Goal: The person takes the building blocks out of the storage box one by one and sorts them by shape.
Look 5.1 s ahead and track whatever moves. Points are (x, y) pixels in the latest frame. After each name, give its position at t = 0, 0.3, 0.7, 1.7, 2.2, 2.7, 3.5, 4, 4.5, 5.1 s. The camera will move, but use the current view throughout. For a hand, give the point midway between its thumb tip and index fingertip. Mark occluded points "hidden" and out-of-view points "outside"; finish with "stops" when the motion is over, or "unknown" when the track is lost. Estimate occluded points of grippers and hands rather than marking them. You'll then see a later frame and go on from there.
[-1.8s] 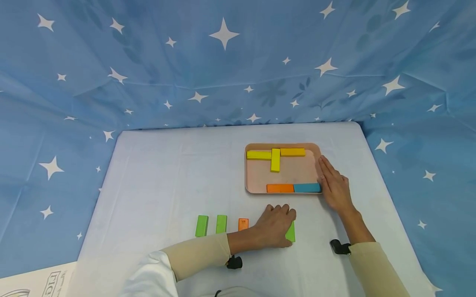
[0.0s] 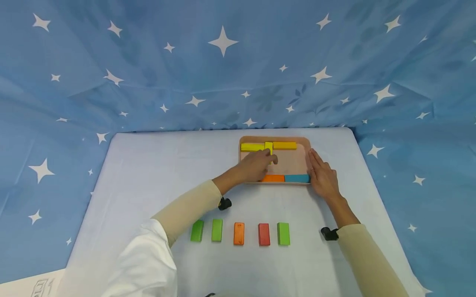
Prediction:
long yellow block: (253, 147) (257, 147) (263, 147) (252, 150) (207, 175) (189, 195) (192, 198) stops
left hand: (276, 167) (270, 148) (266, 149) (264, 149) (227, 170) (209, 189) (212, 185) (236, 164) (268, 156) (275, 155)

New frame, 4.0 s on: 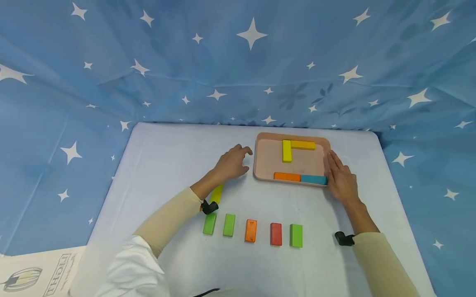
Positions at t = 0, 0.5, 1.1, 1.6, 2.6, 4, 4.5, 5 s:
long yellow block: (287, 151) (287, 151) (288, 154) (285, 157) (250, 166) (234, 195) (243, 195) (243, 195)
left hand: (254, 161) (287, 155) (294, 155) (290, 159) (256, 167) (238, 198) (255, 177) (288, 175)

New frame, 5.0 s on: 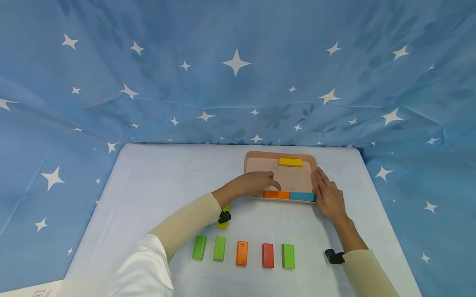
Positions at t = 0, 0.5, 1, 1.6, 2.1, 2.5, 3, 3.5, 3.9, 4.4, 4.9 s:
long orange block: (277, 195) (276, 194) (273, 192) (273, 193) (272, 189) (269, 183) (251, 208) (246, 218) stops
left hand: (276, 191) (280, 194) (281, 189) (281, 192) (275, 191) (273, 188) (259, 212) (254, 222) (254, 221) (254, 221) (255, 212)

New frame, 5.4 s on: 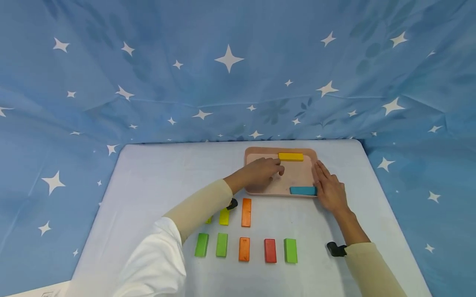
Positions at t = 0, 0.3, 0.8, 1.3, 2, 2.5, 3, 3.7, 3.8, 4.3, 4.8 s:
long golden-yellow block: (291, 157) (291, 157) (297, 157) (291, 164) (282, 174) (279, 179) (275, 213) (274, 218) stops
left hand: (280, 176) (291, 167) (295, 167) unknown

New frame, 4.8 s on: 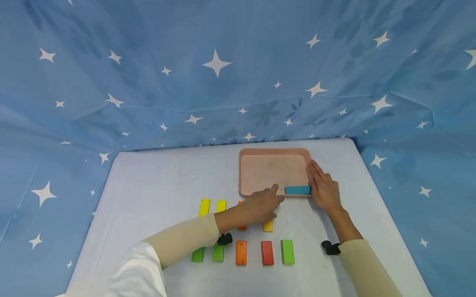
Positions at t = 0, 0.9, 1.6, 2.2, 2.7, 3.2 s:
long blue block: (297, 190) (303, 191) (293, 191) (284, 181) (290, 196) (290, 220)
left hand: (283, 210) (306, 193) (300, 192) (291, 181) (298, 197) (297, 223)

